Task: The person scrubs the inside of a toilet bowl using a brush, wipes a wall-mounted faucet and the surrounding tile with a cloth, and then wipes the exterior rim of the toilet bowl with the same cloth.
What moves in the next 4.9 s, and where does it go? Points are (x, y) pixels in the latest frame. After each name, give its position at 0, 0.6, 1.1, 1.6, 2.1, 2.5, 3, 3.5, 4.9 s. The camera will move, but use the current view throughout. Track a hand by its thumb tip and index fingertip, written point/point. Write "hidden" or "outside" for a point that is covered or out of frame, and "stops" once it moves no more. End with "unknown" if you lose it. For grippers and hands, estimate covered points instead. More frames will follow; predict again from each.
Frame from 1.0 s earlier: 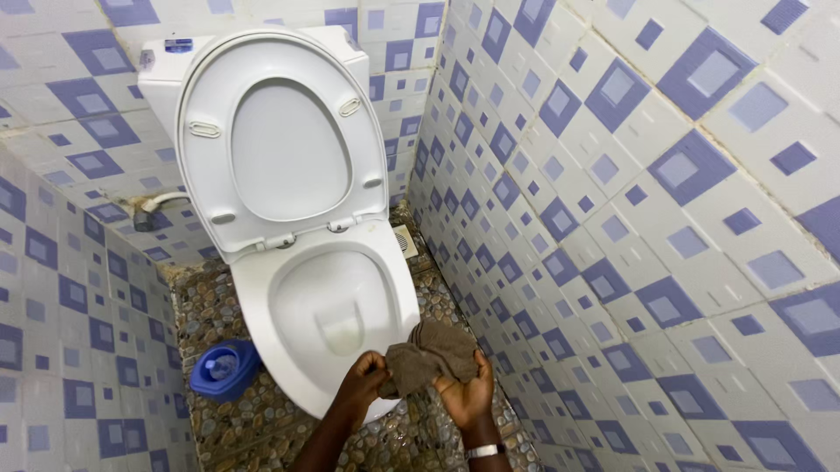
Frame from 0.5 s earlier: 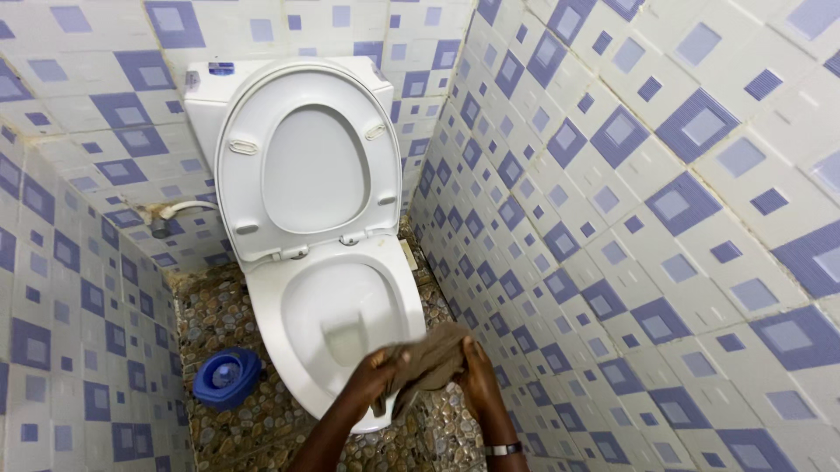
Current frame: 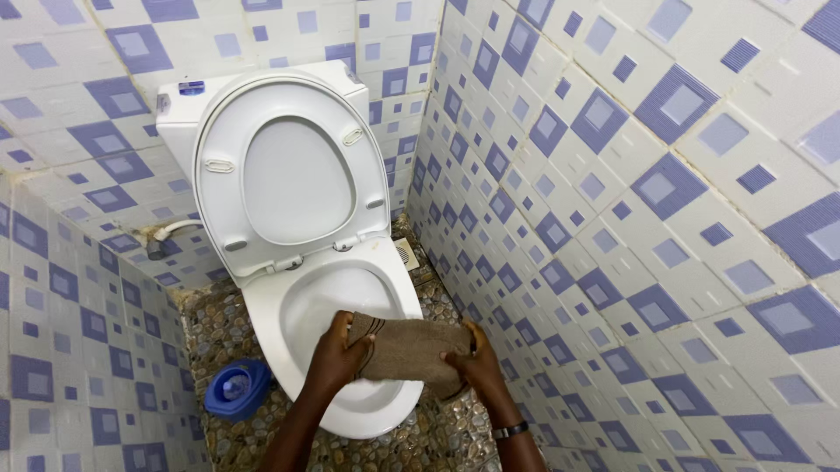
brown cloth: (411, 350) (407, 333) (416, 341) (397, 322) (394, 321) (417, 351) (415, 366) (390, 256) (368, 415)
left hand: (373, 334)/(355, 315) (353, 330)/(355, 313) (342, 350)/(323, 344) (355, 307)/(356, 314) (396, 336)/(397, 323) (455, 419)/(442, 381) (297, 354)/(257, 344) (287, 343)/(250, 341) (263, 352)/(243, 349)
right hand: (441, 353)/(463, 317) (462, 324)/(462, 299) (479, 319)/(473, 313) (441, 287)/(438, 297) (447, 318)/(425, 316) (454, 339)/(433, 341) (416, 368)/(435, 347) (375, 272)/(388, 244) (347, 446)/(340, 407)

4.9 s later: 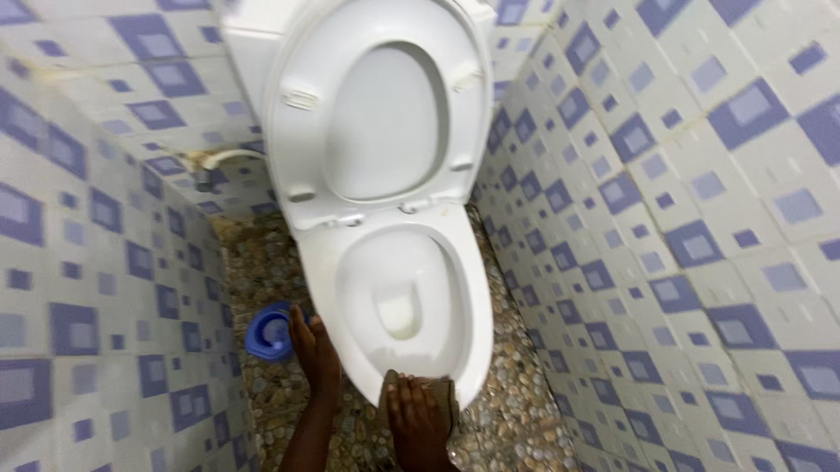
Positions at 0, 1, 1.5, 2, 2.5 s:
brown cloth: (417, 393) (327, 280) (330, 316) (470, 373) (467, 230)
left hand: (316, 313)/(292, 303) (276, 317)/(270, 297) (285, 323)/(273, 306) (339, 323)/(306, 312) (334, 314)/(307, 306)
right hand: (392, 421)/(390, 381) (312, 285)/(334, 253) (313, 337)/(311, 296) (452, 377)/(450, 374) (458, 241)/(469, 229)

